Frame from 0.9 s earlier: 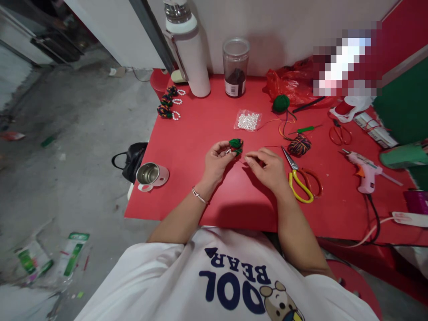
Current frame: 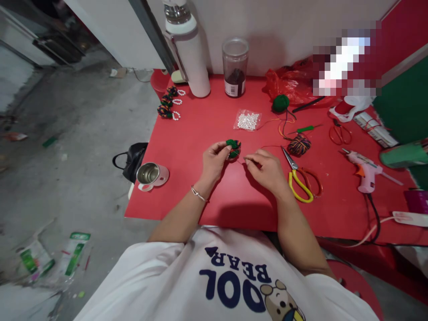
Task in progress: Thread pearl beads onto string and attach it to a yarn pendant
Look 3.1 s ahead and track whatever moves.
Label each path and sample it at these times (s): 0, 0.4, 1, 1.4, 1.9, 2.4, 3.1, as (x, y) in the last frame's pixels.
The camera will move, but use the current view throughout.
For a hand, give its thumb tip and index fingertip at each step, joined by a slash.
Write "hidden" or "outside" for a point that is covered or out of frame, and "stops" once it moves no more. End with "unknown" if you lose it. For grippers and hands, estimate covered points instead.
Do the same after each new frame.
right hand: (247, 160)/(242, 161) (247, 160)/(241, 160) (247, 160)/(241, 159) (247, 160)/(241, 161) (248, 160)/(242, 161) (243, 161)/(235, 156) (241, 160)/(233, 156)

